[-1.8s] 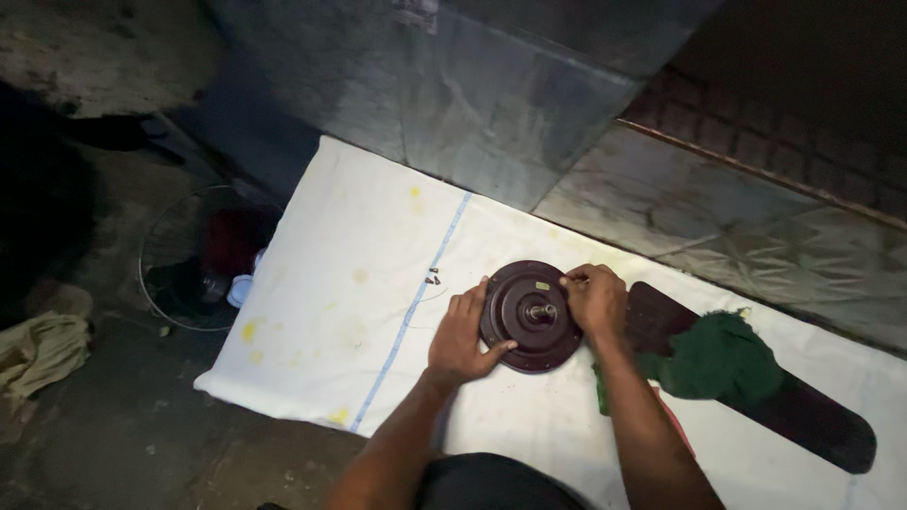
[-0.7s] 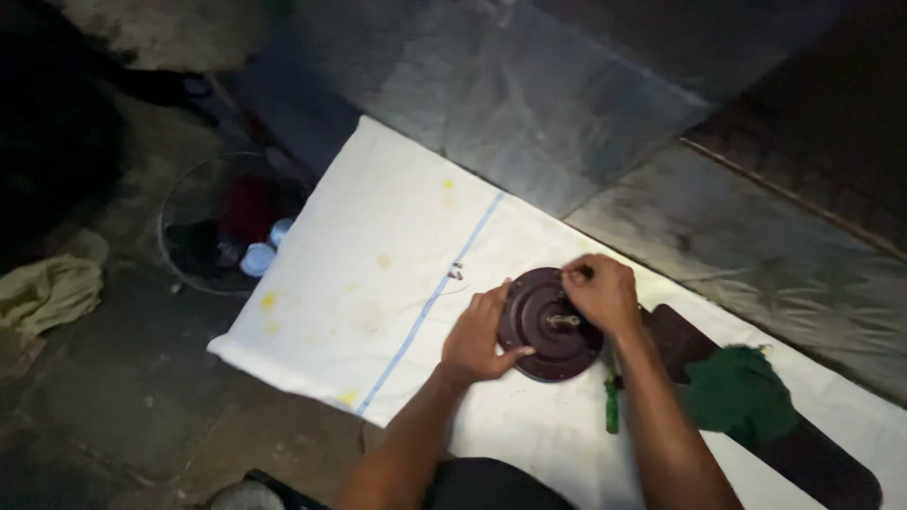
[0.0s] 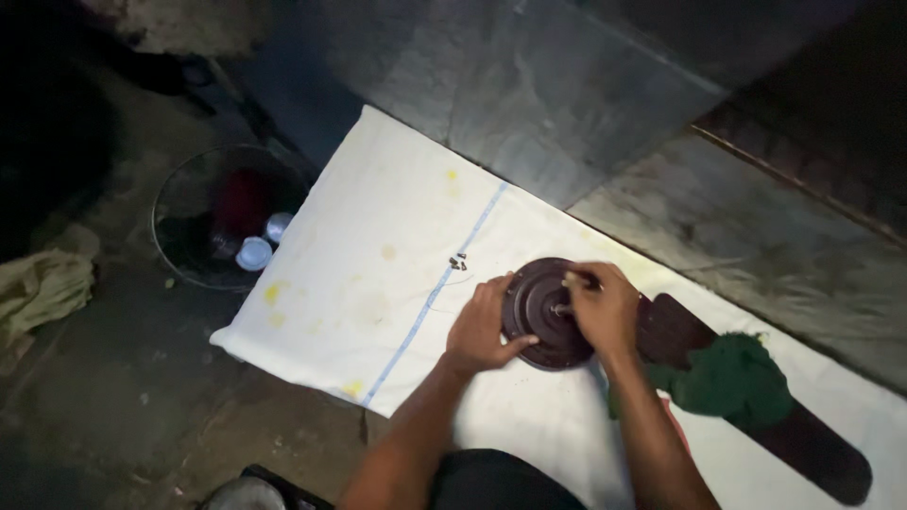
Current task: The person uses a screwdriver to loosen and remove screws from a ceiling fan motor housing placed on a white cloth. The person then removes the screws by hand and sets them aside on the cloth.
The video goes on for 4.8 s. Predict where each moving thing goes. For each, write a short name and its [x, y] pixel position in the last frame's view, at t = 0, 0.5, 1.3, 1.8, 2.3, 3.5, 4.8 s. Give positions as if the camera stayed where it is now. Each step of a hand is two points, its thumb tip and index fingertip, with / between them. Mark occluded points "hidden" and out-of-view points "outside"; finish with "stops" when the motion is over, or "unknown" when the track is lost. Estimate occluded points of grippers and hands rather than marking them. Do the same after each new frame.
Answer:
left hand: [540, 341]/[509, 274] [525, 323]/[505, 278] [543, 333]/[513, 272] [551, 350]/[518, 269] stops
right hand: [573, 275]/[578, 267] [578, 351]/[587, 345] [586, 347]/[604, 339] [570, 351]/[582, 349] [570, 357]/[579, 359] [594, 350]/[600, 333] [591, 348]/[606, 332]

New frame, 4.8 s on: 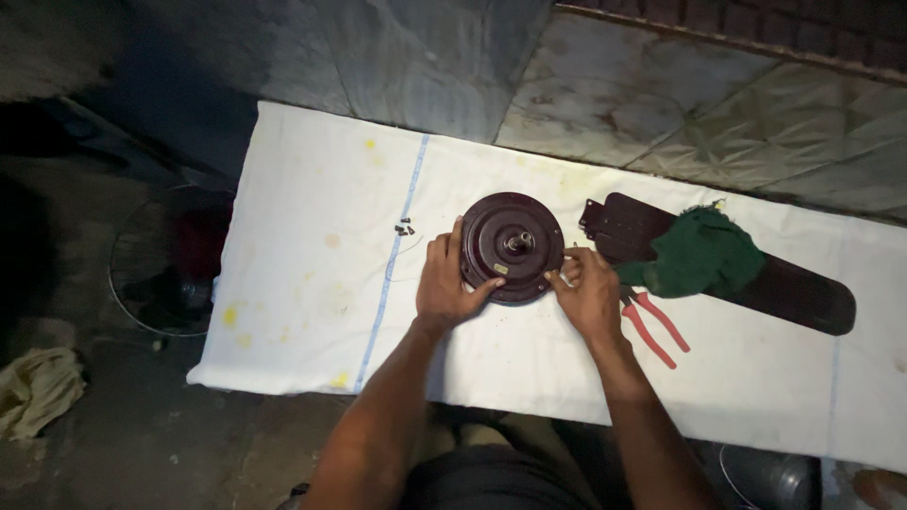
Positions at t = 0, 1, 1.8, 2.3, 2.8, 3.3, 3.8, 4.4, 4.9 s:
small metal screw: [554, 273] [557, 272] [554, 273] [557, 272] [532, 247] [421, 214] [417, 225] stops
small metal screw: hidden hidden hidden hidden hidden hidden [559, 278] [565, 239] [564, 241]
left hand: [508, 283]/[456, 216] [506, 282]/[455, 215] [506, 283]/[455, 216] [506, 284]/[455, 216] [506, 284]/[455, 216] [502, 282]/[497, 244] [495, 277]/[451, 231] [511, 284]/[468, 216] [512, 288]/[467, 221]
right hand: [555, 273]/[566, 253] [557, 276]/[560, 249] [552, 281]/[562, 250] [558, 279]/[561, 252] [535, 254]/[535, 238] [424, 214]/[418, 198] [561, 278]/[567, 266] [570, 236]/[569, 230] [566, 238]/[574, 235]

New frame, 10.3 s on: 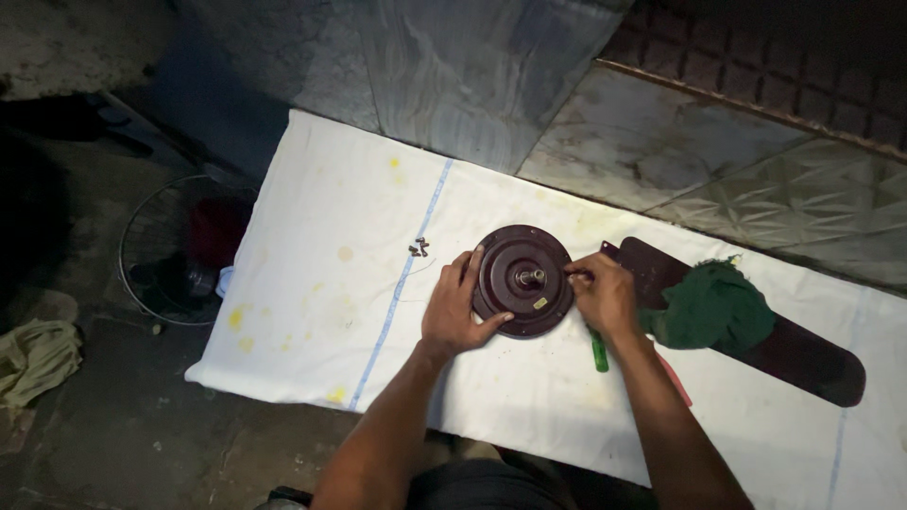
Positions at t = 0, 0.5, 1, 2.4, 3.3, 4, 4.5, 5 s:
small metal screw: [568, 273] [569, 273] [569, 273] [577, 259] [444, 230] stops
right hand: [572, 273]/[570, 263] [575, 278]/[571, 267] [572, 271]/[577, 264] [585, 266]/[579, 257] [570, 230]/[575, 222] [572, 275]/[575, 266] stops

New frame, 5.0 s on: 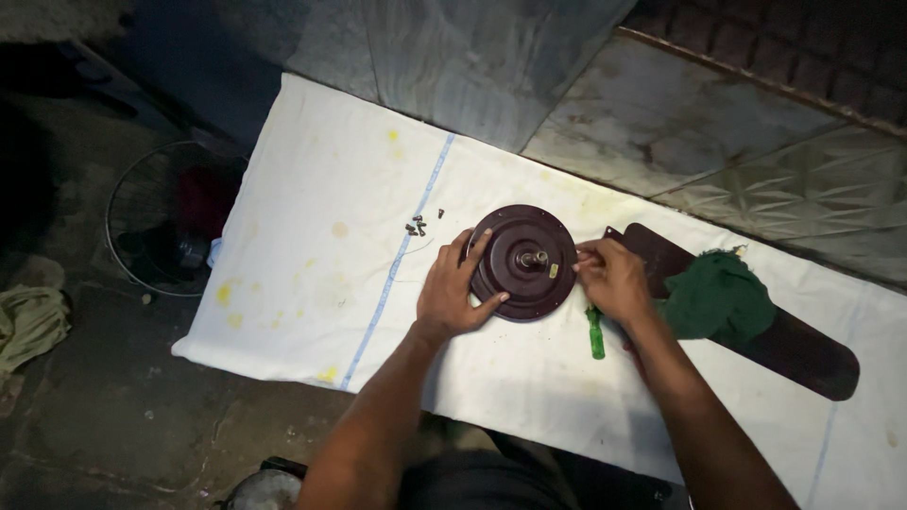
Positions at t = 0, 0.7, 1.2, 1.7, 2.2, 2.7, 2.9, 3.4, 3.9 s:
left hand: [507, 295]/[487, 229] [521, 308]/[489, 231] [547, 301]/[530, 224] stops

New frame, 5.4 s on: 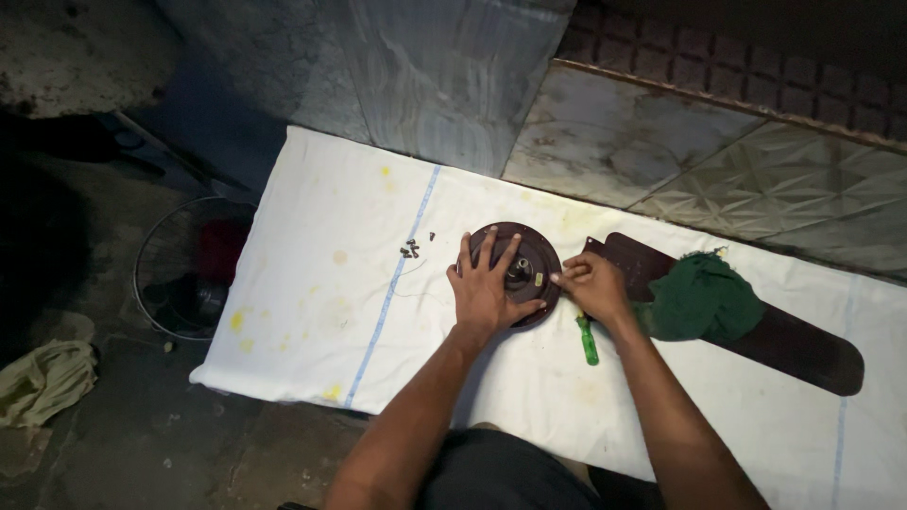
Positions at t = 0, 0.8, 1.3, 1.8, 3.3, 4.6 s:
maroon fan motor housing: [509, 276] [509, 276] [509, 275] [506, 275] [539, 264] [520, 265]
small metal screw: [556, 276] [554, 276] [555, 274] [556, 271] [446, 228] [400, 264]
right hand: [556, 279]/[563, 269] [556, 279]/[563, 269] [556, 278]/[556, 269] [556, 282]/[557, 264] [456, 236]/[450, 227] [537, 309]/[544, 305]

